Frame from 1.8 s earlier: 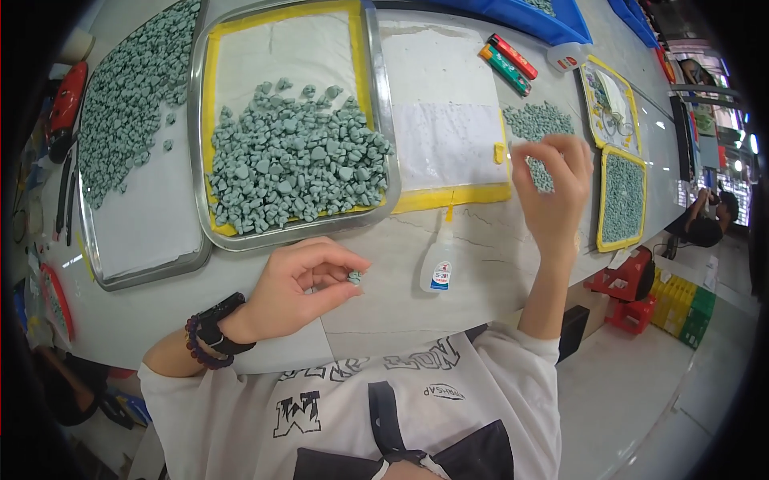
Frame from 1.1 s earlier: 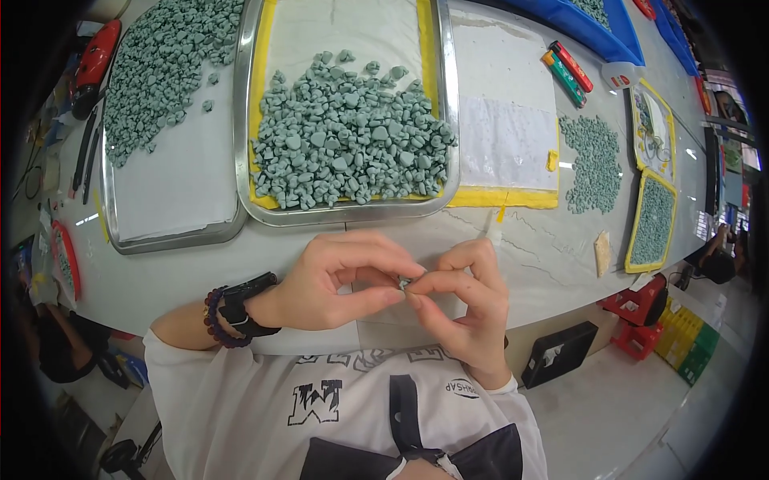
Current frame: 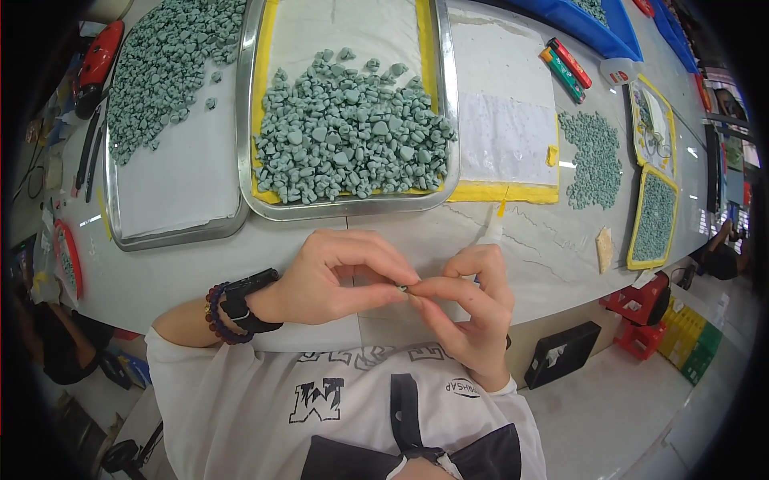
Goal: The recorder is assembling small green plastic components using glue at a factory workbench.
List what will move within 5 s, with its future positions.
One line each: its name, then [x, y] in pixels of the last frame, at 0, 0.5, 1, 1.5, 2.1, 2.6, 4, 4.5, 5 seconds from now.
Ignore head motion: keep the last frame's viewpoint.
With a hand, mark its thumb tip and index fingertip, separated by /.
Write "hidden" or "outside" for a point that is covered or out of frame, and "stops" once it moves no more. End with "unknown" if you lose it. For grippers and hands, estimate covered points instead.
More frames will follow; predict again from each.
white glue bottle with yellow nozzle: [491, 236] [491, 236] [491, 236] [491, 236] [491, 236] [491, 236] [490, 324] [492, 327] [484, 324]
green plastic component: hidden hidden hidden hidden hidden hidden [407, 245] [410, 260] [411, 266]
left hand: [393, 298]/[409, 282] [395, 305]/[408, 283] [392, 303]/[401, 292] [389, 298]/[398, 285] [378, 283]/[395, 274] [235, 174]/[238, 151] [388, 256]/[400, 241] [395, 269]/[406, 250] [395, 276]/[413, 252]
right hand: [421, 302]/[423, 286] [420, 307]/[421, 293] [420, 305]/[421, 291] [416, 297]/[422, 283] [412, 292]/[414, 277] [472, 286]/[479, 275] [429, 339]/[494, 288] [492, 350]/[458, 297] [482, 345]/[441, 288]

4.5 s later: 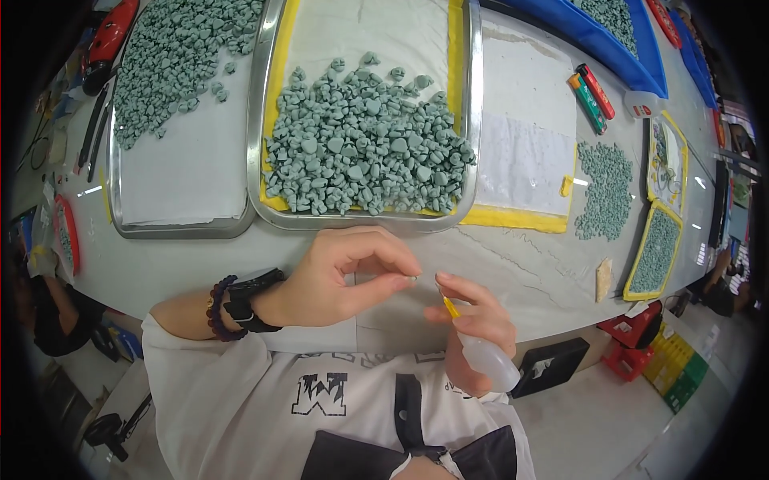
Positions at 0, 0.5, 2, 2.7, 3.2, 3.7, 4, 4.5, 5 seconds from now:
white glue bottle with yellow nozzle: [487, 358] [480, 354] [481, 288] [504, 232] stops
right hand: [484, 377]/[457, 322] [475, 371]/[441, 310] [486, 273]/[489, 260] [585, 175]/[591, 172] [583, 163]/[586, 161] [446, 296]/[445, 291] [435, 287]/[432, 281] [425, 280]/[428, 277] [438, 278]/[440, 278]

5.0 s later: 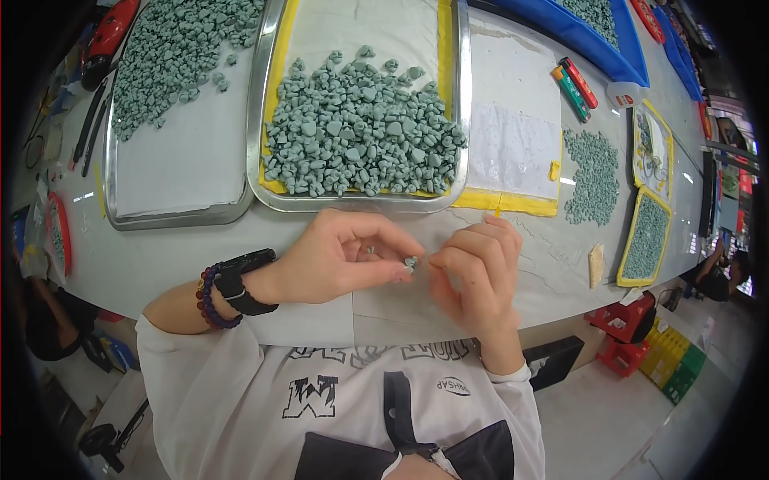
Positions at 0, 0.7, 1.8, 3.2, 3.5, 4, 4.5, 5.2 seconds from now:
green plastic component: [411, 262] [412, 249] [409, 242] [412, 277] [414, 280] [408, 270] [356, 192] hidden
left hand: [392, 274]/[414, 252] [399, 255]/[420, 234] [397, 250]/[416, 224] [398, 279]/[418, 265] [394, 286]/[414, 268] [387, 278]/[406, 265] [325, 199]/[341, 177] [283, 61]/[290, 54]
right hand: [435, 261]/[438, 257] [405, 287]/[402, 276] [412, 284]/[406, 278] [437, 299]/[428, 283] [426, 289]/[435, 276] [419, 280]/[421, 270] [479, 306]/[497, 284] [515, 302]/[546, 266]

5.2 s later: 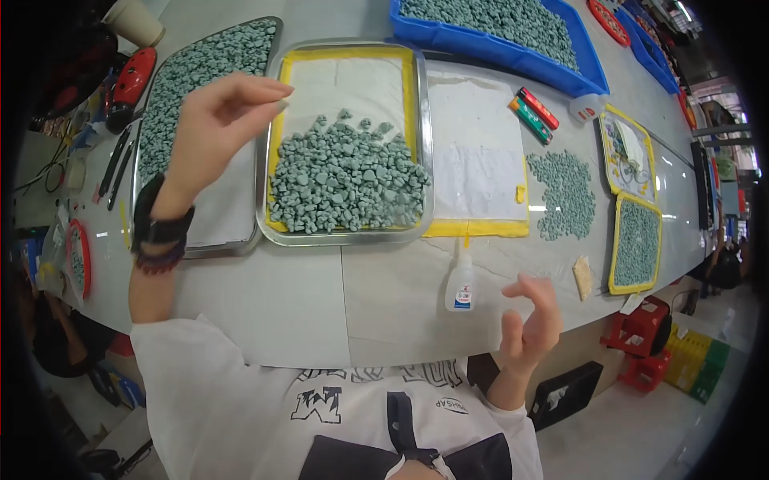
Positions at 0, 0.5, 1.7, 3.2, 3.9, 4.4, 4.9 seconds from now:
white glue bottle with yellow nozzle: [460, 283] [482, 343] [452, 335] [479, 270] stops
green plastic component: hidden [392, 279] hidden [390, 286] [388, 289] [395, 293] [395, 298]
tiny green plastic piece: hidden hidden hidden hidden [508, 246] [396, 301] [398, 302]
left hand: [279, 127]/[285, 121] [383, 289]/[400, 274] unknown
right hand: [491, 313]/[515, 277] [455, 382]/[476, 314] [440, 346]/[418, 312] [546, 179]/[549, 177] [509, 254]/[513, 245] [405, 310]/[407, 296] [404, 312]/[406, 299]

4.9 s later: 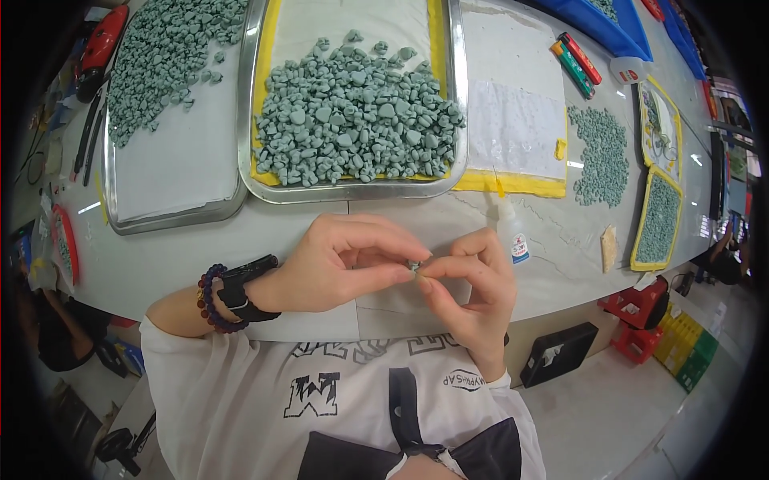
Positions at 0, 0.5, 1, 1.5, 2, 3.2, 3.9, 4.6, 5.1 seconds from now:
white glue bottle with yellow nozzle: [513, 238] [513, 238] [513, 238] [513, 238] [513, 238] [513, 238] [486, 336] [491, 324] [488, 321]
left hand: [396, 276]/[420, 258] [391, 272]/[409, 259] [392, 268]/[413, 251] [394, 272]/[416, 256] [394, 265]/[416, 250] [304, 35]/[312, 23] [396, 266]/[417, 248] [395, 266]/[418, 239] unknown
right hand: [423, 282]/[427, 268] [422, 279]/[430, 268] [419, 279]/[429, 264] [426, 279]/[432, 264] [423, 275]/[433, 261] [498, 314]/[511, 303] [469, 367]/[466, 307] [492, 337]/[446, 283] [485, 329]/[442, 278]

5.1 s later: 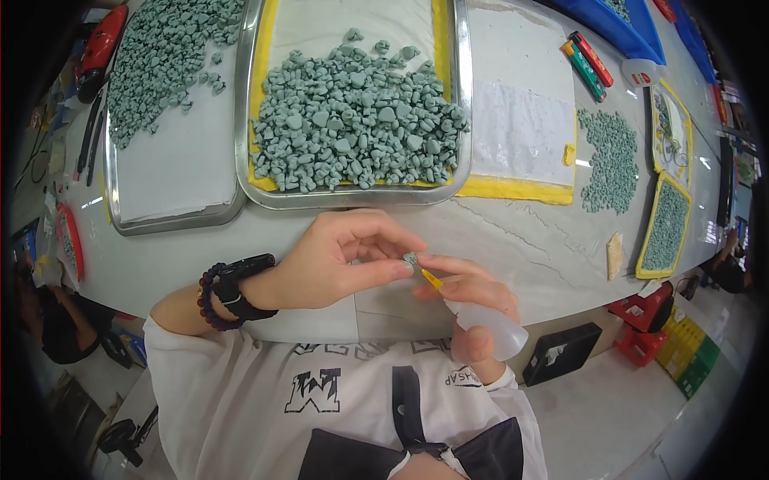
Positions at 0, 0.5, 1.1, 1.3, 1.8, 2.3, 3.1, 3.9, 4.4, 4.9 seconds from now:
white glue bottle with yellow nozzle: [489, 329] [491, 332] [495, 316] [462, 254] [511, 216] stops
green plastic component: [410, 258] [409, 257] [409, 259] [400, 256] [407, 256] [409, 275] hidden hidden [425, 298] [411, 294]
tiny green plastic piece: hidden hidden hidden hidden hidden [422, 251] hidden hidden [475, 334] [418, 297]
right hand: [482, 343]/[442, 288] [485, 340]/[448, 290] [478, 300]/[484, 268] [494, 237]/[493, 223] [593, 137]/[597, 132] [448, 263]/[437, 258] [341, 381]/[342, 378] [459, 370]/[478, 352] [464, 345]/[479, 327] [415, 305]/[428, 298]

